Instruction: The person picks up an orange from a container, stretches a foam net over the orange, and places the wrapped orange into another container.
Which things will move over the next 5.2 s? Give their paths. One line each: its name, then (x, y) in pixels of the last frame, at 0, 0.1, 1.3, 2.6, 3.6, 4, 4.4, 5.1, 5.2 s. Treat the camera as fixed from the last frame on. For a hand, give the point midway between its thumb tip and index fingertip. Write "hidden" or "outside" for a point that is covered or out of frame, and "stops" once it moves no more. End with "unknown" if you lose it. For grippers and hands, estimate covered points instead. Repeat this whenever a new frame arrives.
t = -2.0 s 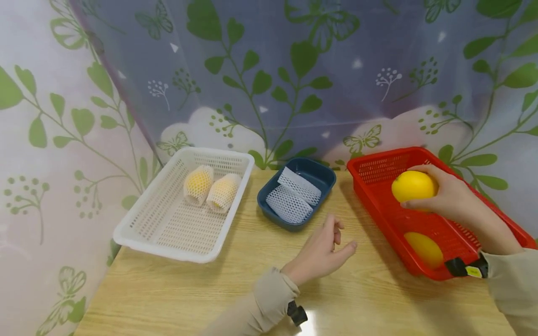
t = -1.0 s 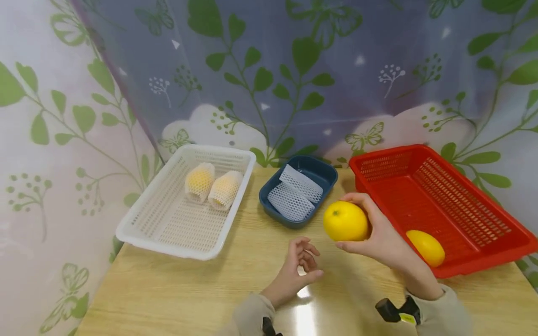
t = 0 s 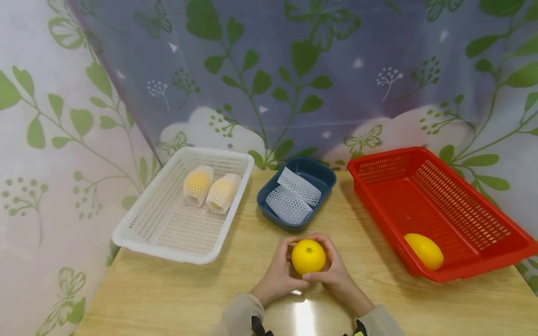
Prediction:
white foam net: (299, 187) (299, 187) (299, 187) (295, 184) (302, 173) (306, 175) (309, 183) (301, 215) (300, 219)
left hand: (305, 253) (305, 255) (310, 259) (309, 257) (310, 257) (301, 246) (292, 237) (293, 227) (295, 228)
right hand: (305, 251) (304, 252) (312, 237) (300, 190) (310, 175) (315, 180) (320, 191) (309, 232) (307, 238)

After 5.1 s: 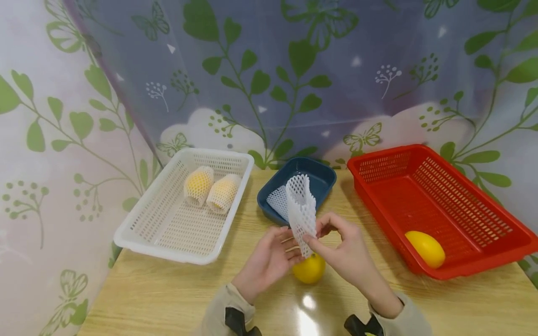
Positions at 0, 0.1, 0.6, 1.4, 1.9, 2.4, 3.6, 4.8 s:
white foam net: (301, 214) (299, 218) (301, 230) (308, 238) (300, 248) (304, 262) (312, 260) (311, 265)
left hand: (293, 226) (295, 227) (298, 230) (298, 230) (295, 236) (290, 243) (281, 239) (287, 245)
right hand: (309, 231) (307, 237) (302, 253) (312, 230) (312, 232) (317, 238) (319, 236) (318, 240)

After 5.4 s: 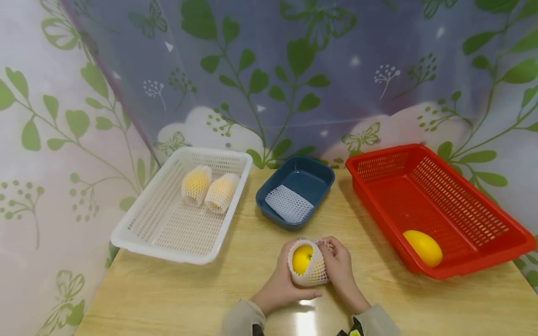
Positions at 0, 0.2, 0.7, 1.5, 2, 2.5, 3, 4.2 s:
yellow orange: (308, 263) (306, 262) (295, 257) (294, 256) (295, 257) (292, 255) (294, 254) (300, 254)
white foam net: (309, 265) (308, 264) (296, 257) (296, 257) (296, 257) (294, 257) (295, 257) (300, 258)
left hand: (308, 257) (309, 257) (302, 253) (298, 251) stops

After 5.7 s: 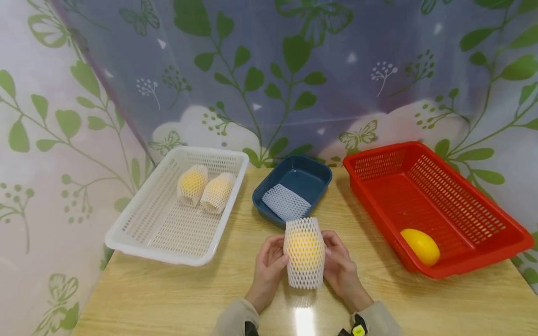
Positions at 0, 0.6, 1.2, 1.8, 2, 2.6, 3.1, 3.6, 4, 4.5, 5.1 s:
yellow orange: (303, 250) (308, 252) (304, 250) (299, 249) (300, 248) (295, 246) (290, 249) (277, 254) (245, 251) (190, 226) (160, 205)
white foam net: (304, 253) (309, 254) (305, 252) (300, 251) (301, 250) (295, 248) (290, 250) (277, 255) (245, 251) (190, 227) (161, 205)
left hand: (287, 243) (289, 245) (287, 243) (292, 242) (291, 240) (289, 233) (292, 240) (278, 247) (247, 241) (196, 220) (174, 200)
right hand: (320, 239) (321, 238) (319, 238) (313, 240) (313, 239) (308, 240) (311, 235) (301, 224) (278, 208) (244, 205) (226, 215)

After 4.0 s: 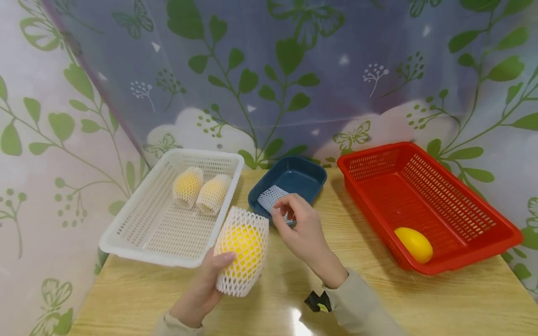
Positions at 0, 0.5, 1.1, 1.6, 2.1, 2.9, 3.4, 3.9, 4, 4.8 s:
yellow orange: (240, 251) (185, 228) (155, 207) (157, 210) (164, 221) (168, 221) (171, 222) stops
white foam net: (240, 251) (185, 228) (156, 207) (158, 211) (164, 223) (168, 223) (171, 224) stops
left hand: (243, 242) (191, 222) (169, 202) (171, 208) (174, 225) (177, 216) (170, 210) (167, 206) (171, 206) (263, 193)
right hand: (273, 209) (240, 206) (222, 216) (221, 220) (222, 220) (222, 221) (223, 222) (232, 217) (237, 214) (297, 208)

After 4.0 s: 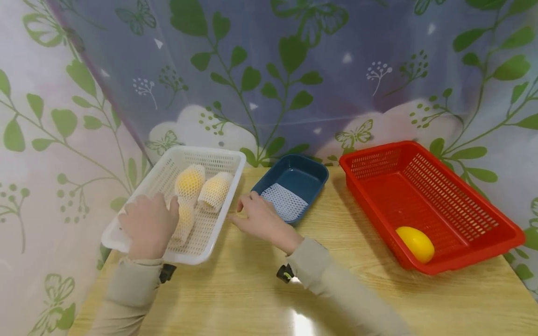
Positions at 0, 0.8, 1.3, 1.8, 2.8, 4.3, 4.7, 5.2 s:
yellow orange: (415, 244) (415, 244) (415, 244) (415, 244) (409, 239) (428, 219) (411, 215) (360, 218)
left hand: (173, 204) (265, 191) (311, 182) (351, 195) (380, 225) (361, 236) (330, 246) (310, 256)
right hand: (238, 212) (298, 207) (355, 197) (395, 221) (398, 235) (412, 215) (395, 211) (347, 213)

